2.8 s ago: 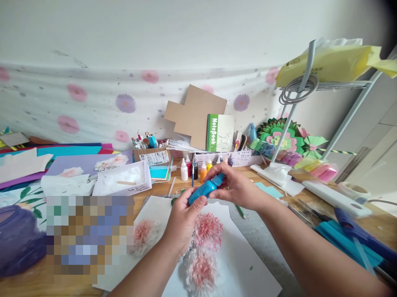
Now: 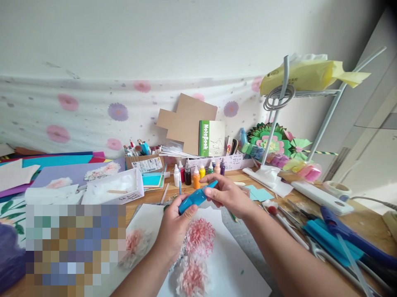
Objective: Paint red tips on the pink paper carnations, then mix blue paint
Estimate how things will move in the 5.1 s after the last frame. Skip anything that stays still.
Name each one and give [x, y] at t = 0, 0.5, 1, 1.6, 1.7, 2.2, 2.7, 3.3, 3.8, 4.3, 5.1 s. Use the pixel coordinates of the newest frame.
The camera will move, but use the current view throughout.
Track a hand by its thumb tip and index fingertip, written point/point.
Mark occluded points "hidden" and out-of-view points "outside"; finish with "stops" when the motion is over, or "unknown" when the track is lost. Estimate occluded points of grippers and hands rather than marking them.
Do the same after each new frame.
blue paint bottle: [194, 200] [217, 172] [237, 174] stops
white paint bottle: [177, 177] [177, 177] [177, 177] [177, 177] [176, 178] [168, 179] [179, 209] [179, 212] [179, 211] [175, 199] [176, 187]
thin blue paintbrush: [181, 188] [177, 194] [160, 194] [157, 187] [151, 186] [140, 185] [177, 186] [180, 191] [180, 192] [169, 184] [158, 184]
translucent white bottle cap: [176, 167] [176, 167] [176, 167] [176, 167] [176, 168] [176, 168] [195, 196] [196, 201] [198, 196] [235, 201] [233, 202]
blue-tinted bottle cap: [212, 186] [230, 157] [235, 161] [240, 165] stops
left hand: [197, 201]/[193, 198] [196, 200]/[190, 193] [169, 196]/[169, 190] [169, 198]/[172, 196] [168, 197]/[169, 198] [166, 196]/[160, 188] [189, 216]/[182, 211] [186, 221]/[181, 218] [189, 219]/[181, 216] [176, 201]/[176, 199] [169, 195]/[170, 190]
right hand: [201, 190]/[204, 189] [216, 162]/[221, 166] [234, 162]/[238, 158] [178, 168]/[179, 163] [174, 171]/[175, 165] [171, 173]/[173, 169] [179, 200]/[190, 201] [190, 206]/[191, 206] [196, 199]/[195, 196] [226, 196]/[228, 192] [175, 194]/[177, 190]

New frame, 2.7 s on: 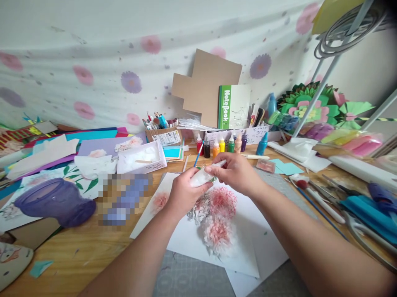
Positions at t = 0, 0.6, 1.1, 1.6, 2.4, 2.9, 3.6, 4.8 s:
white paint bottle: [202, 177] [202, 180] [201, 179] [197, 168] [197, 157] [204, 161] [205, 156] [203, 164]
thin blue paintbrush: [198, 157] [200, 162] [201, 163] [190, 155] [178, 154] [175, 160] [179, 156] [193, 156]
translucent white bottle cap: [218, 165] [220, 170] [223, 165] [256, 173] stops
left hand: [211, 184]/[204, 180] [208, 188]/[203, 185] [212, 187]/[203, 184] [198, 170]/[197, 169] [191, 164]/[190, 161] [190, 167]/[189, 164] [194, 171]/[192, 166] [206, 173]/[203, 170]
right hand: [202, 169]/[213, 171] [213, 174]/[214, 175] [219, 169]/[217, 165] [247, 169]/[248, 165] [196, 164]/[197, 161] [199, 162]/[207, 161] [199, 167]/[206, 165] [199, 169]/[204, 168]

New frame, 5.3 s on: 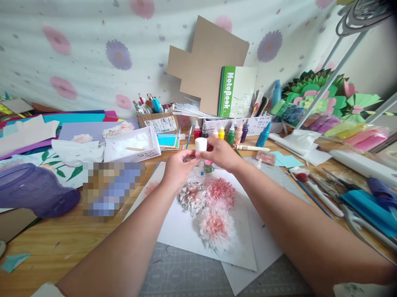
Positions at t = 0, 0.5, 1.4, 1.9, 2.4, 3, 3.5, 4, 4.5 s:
white paint bottle: [201, 147] [201, 154] [207, 153] [199, 152] [188, 151] [187, 152] [200, 166] [198, 165] [193, 161]
thin blue paintbrush: [188, 141] [178, 141] [182, 142] [184, 137] [178, 137] [174, 138] [191, 144] [188, 143] [181, 140]
translucent white bottle cap: [258, 164] [258, 164] [258, 164] [258, 164] [258, 164] [258, 160] [229, 151] [220, 152] [203, 148]
left hand: [201, 158]/[199, 154] [188, 154]/[190, 150] [194, 158]/[193, 154] [198, 159]/[195, 145] [194, 156]/[189, 154] [193, 159]/[189, 154] [203, 171]/[203, 163] [199, 171]/[201, 160] [197, 167]/[195, 159]
right hand: [196, 151]/[202, 148] [196, 150]/[205, 148] [203, 146]/[203, 147] unknown

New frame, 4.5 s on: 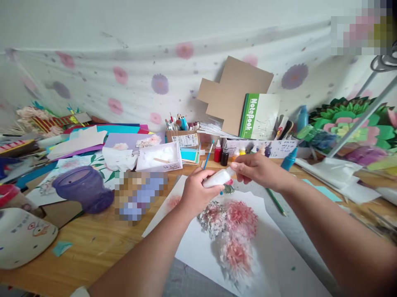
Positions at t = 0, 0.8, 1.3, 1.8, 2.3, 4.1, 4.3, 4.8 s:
white paint bottle: [218, 179] [228, 156] stops
thin blue paintbrush: [208, 158] [194, 158] [197, 170] [251, 161] [260, 170] [267, 185] [269, 188] [257, 197]
clear flower-shaped paint palette: [223, 189] [223, 189] [223, 189] [223, 189] [222, 185] [217, 166] stops
translucent white bottle cap: [233, 170] [227, 155] [225, 149] stops
left hand: [221, 186]/[220, 177] [197, 164]/[193, 159] [204, 166]/[201, 172] unknown
right hand: [228, 169]/[237, 176] [223, 147]/[226, 143] [218, 149]/[215, 143] [245, 164]/[236, 163] [268, 161]/[257, 170] [262, 184]/[256, 193] [258, 187]/[251, 192] [250, 199]/[243, 201]

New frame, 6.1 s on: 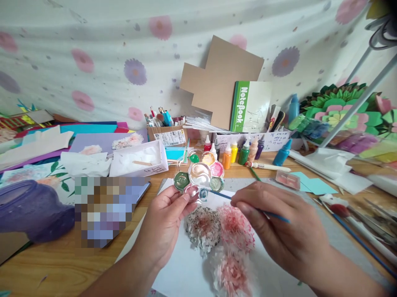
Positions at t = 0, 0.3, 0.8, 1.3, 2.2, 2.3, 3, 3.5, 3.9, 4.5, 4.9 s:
right hand: [241, 206]/[237, 213] [239, 207]/[236, 214] [241, 206]/[236, 213] [240, 204]/[236, 211] [240, 199]/[236, 207] [240, 197]/[236, 206] stops

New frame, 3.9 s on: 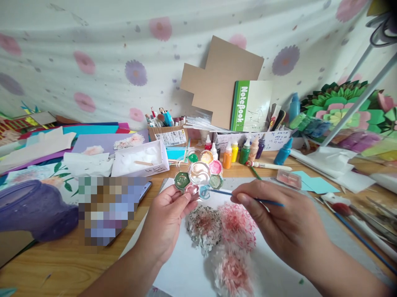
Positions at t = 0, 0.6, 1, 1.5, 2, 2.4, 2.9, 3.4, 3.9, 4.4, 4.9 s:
thin blue paintbrush: [246, 198] [245, 196] [245, 195] [246, 198] [245, 193] [245, 195] [257, 193] [254, 176] [248, 177] [246, 180] [249, 192]
right hand: [240, 197]/[235, 204] [240, 195]/[235, 204] [240, 194]/[234, 203] [240, 193]/[234, 200] [241, 193]/[235, 201] [241, 195]/[235, 203] [251, 188]/[246, 197] [263, 166]/[257, 172] [255, 166]/[252, 173] [256, 167]/[252, 176] [247, 187]/[240, 198]

